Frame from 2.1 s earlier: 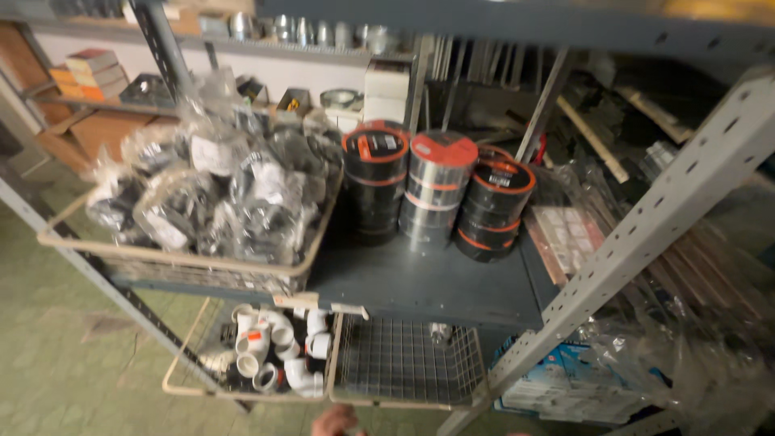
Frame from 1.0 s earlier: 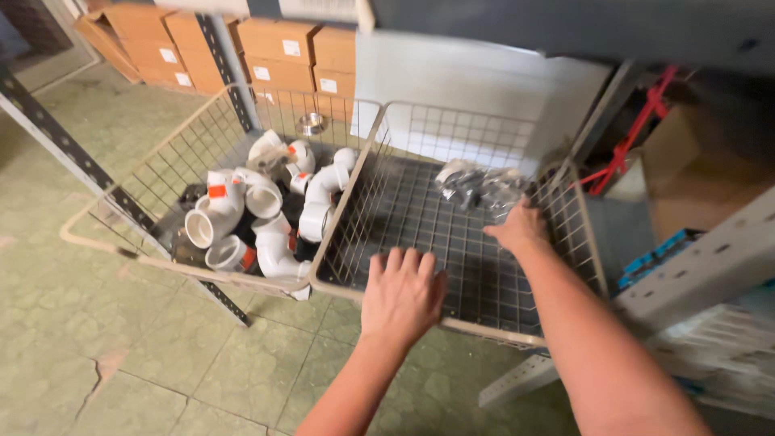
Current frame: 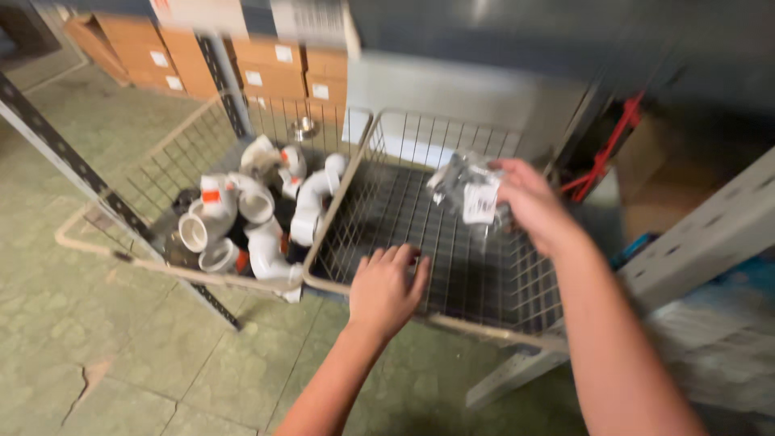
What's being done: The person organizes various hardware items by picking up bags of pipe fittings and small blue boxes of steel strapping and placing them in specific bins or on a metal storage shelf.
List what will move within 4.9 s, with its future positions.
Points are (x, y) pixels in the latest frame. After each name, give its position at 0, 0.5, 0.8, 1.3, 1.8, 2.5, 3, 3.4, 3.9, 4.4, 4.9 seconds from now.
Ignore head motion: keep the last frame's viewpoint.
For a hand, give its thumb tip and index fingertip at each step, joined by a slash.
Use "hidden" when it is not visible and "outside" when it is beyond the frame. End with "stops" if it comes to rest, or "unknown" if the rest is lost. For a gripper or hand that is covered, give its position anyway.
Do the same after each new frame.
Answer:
clear bag of gray pipe fittings: (480, 200) (505, 2) hidden hidden hidden outside outside stops
left hand: (429, 262)/(418, 258) (422, 162)/(424, 159) (279, 33)/(282, 52) unknown
right hand: (492, 201)/(487, 165) (536, 216)/(496, 162) (541, 122)/(551, 76) unknown

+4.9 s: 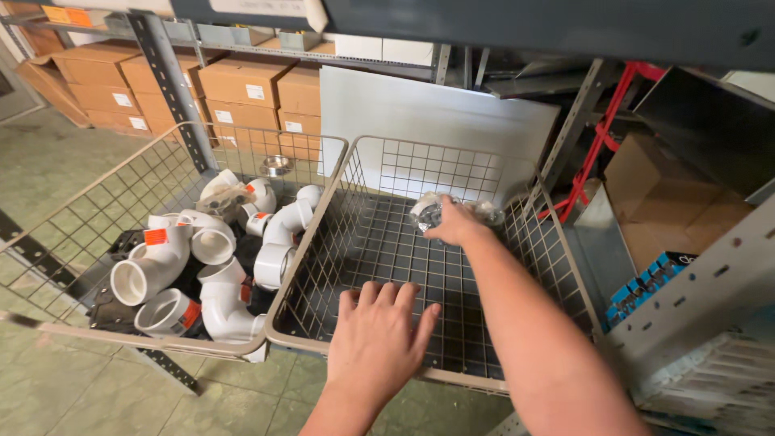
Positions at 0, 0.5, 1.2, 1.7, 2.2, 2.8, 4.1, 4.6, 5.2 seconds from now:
clear bag of gray pipe fittings: (484, 214) (480, 219) (461, 235) (430, 224) (314, 263) hidden hidden hidden outside
left hand: (437, 309)/(412, 301) (427, 310)/(410, 296) (425, 299)/(411, 295) (387, 204)/(373, 208) (307, 335)/(296, 277) unknown
right hand: (424, 237)/(443, 198) (441, 241)/(458, 213) (455, 207)/(465, 216) (459, 194)/(469, 215) (448, 99)/(483, 123) unknown

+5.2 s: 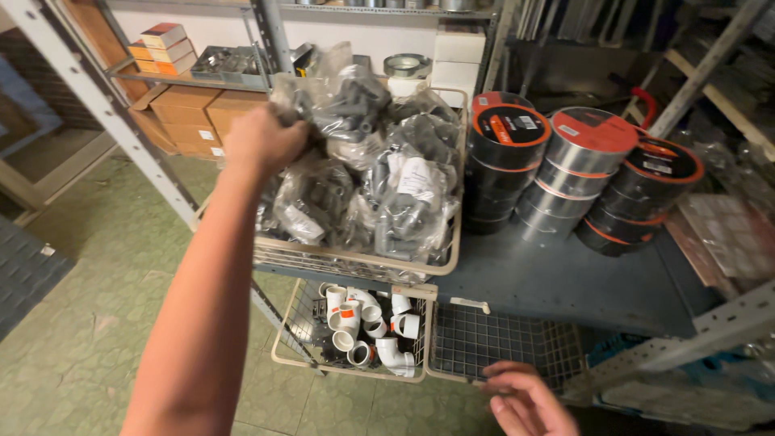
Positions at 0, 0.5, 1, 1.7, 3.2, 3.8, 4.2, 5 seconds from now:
clear bag of gray pipe fittings: (291, 109) (307, 169) stops
clear bag of gray pipe fittings: hidden hidden hidden (496, 274) (501, 302) (521, 391) (507, 419) (538, 401)
left hand: (301, 126)/(284, 124) (459, 377)/(464, 375) (524, 392)/(519, 390) (508, 358)/(496, 356) (496, 338)/(479, 324) (524, 405)/(505, 382) outside (519, 430)/(502, 371)
right hand: (492, 400)/(488, 388) (586, 409)/(576, 394) (576, 399)/(568, 388) (501, 275)/(509, 265) (520, 305)/(524, 301) (561, 390)/(541, 366) (531, 417)/(519, 385) (571, 422)/(557, 349)

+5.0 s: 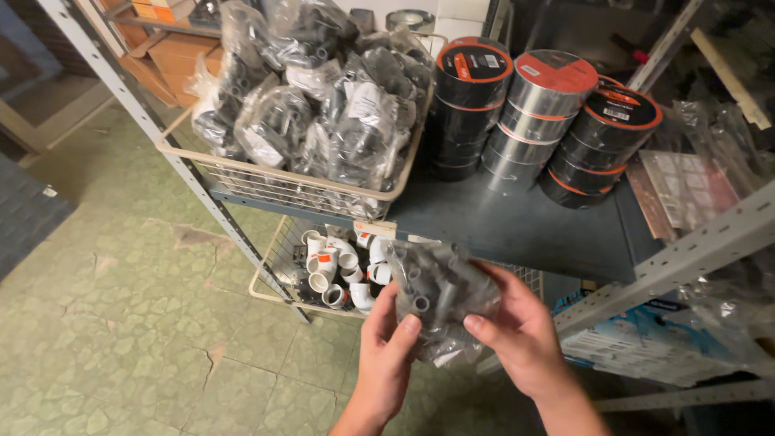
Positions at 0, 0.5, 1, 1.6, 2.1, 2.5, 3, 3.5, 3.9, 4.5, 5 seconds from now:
clear bag of gray pipe fittings: (441, 300) (428, 276) (260, 27) (336, 2) (362, 20) (398, 31) stops
blue box of steel strapping: hidden hidden hidden hidden hidden hidden (661, 312) (661, 312) (661, 312) (641, 312) (649, 317)
left hand: (414, 317)/(417, 278) (423, 281)/(404, 247) (255, 19)/(237, 3) (365, 15)/outside (380, 46)/(376, 26) (394, 223)/(399, 225) (555, 397)/(554, 393) (580, 424)/(577, 425) (550, 408)/(549, 411) (546, 415)/(546, 416) (564, 411)/(563, 415)
right hand: (468, 320)/(472, 264) (469, 316)/(472, 258) (451, 321)/(453, 300) (448, 342)/(450, 321) (435, 343)/(437, 330) (480, 366)/(477, 357) outside outside/(600, 435) (607, 354)/(604, 357) (619, 319)/(621, 342) (632, 332)/(629, 341)

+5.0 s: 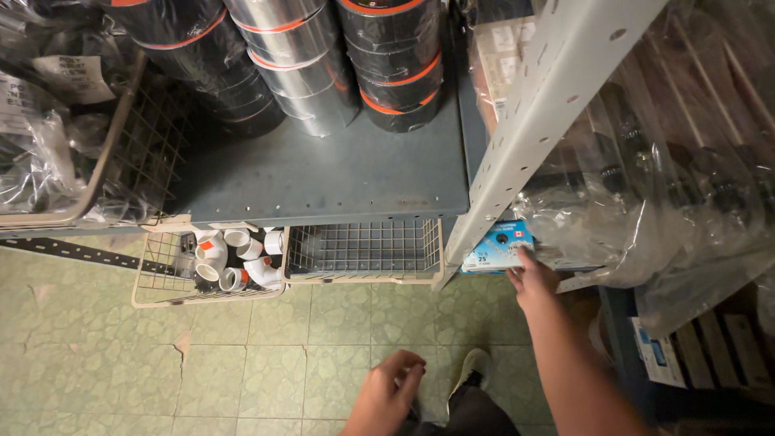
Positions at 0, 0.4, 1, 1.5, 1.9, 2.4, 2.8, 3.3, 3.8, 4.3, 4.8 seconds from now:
blue box of steel strapping: (501, 246) (513, 273) (459, 337) (320, 314) (243, 206) (233, 178) stops
blue box of steel strapping: hidden hidden hidden hidden (539, 229) (539, 229) (539, 229) (539, 229) (539, 229) (545, 234) (564, 286)
left hand: (420, 369)/(425, 370) (425, 358)/(428, 358) (433, 355)/(427, 344) (311, 329)/(312, 307) (227, 221)/(234, 214) (250, 216)/(216, 184) (283, 272)/(267, 251) (409, 382)/(410, 368) (420, 408)/(418, 398) (403, 434)/(409, 430) (413, 421)/(414, 421)
right hand: (518, 248)/(519, 256) (529, 294)/(526, 291) (492, 364)/(492, 343) (378, 333)/(379, 309) (396, 353)/(394, 319) (424, 366)/(424, 340) (454, 358)/(454, 343) (512, 277)/(512, 277) (545, 229)/(540, 239) (547, 228)/(544, 245) (558, 297)/(558, 287)

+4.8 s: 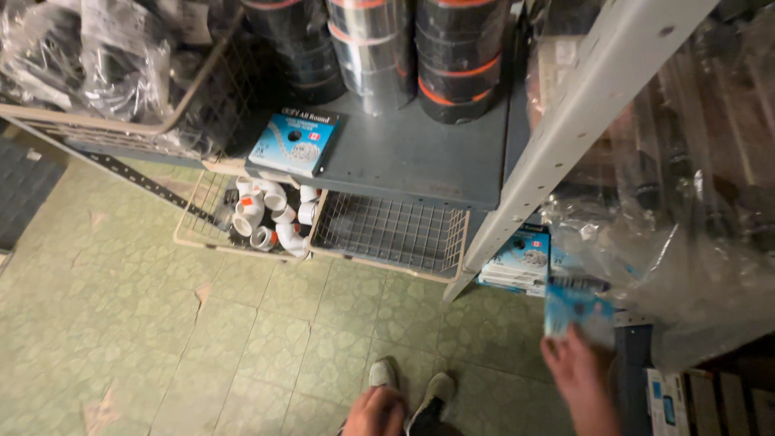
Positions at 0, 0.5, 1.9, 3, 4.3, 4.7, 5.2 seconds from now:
blue box of steel strapping: (579, 311) (464, 349) (335, 156) (354, 144) stops
left hand: (401, 406)/(402, 405) (438, 378)/(437, 355) (299, 188)/(317, 153) (327, 256)/(324, 231) (437, 396)/(440, 386) (449, 396)/(455, 389) (413, 393)/(420, 388)
right hand: (571, 326)/(574, 317) (468, 387)/(475, 375) (351, 184)/(400, 160) (419, 291)/(420, 278) (722, 322)/(650, 272) outside (534, 285)/(534, 295)

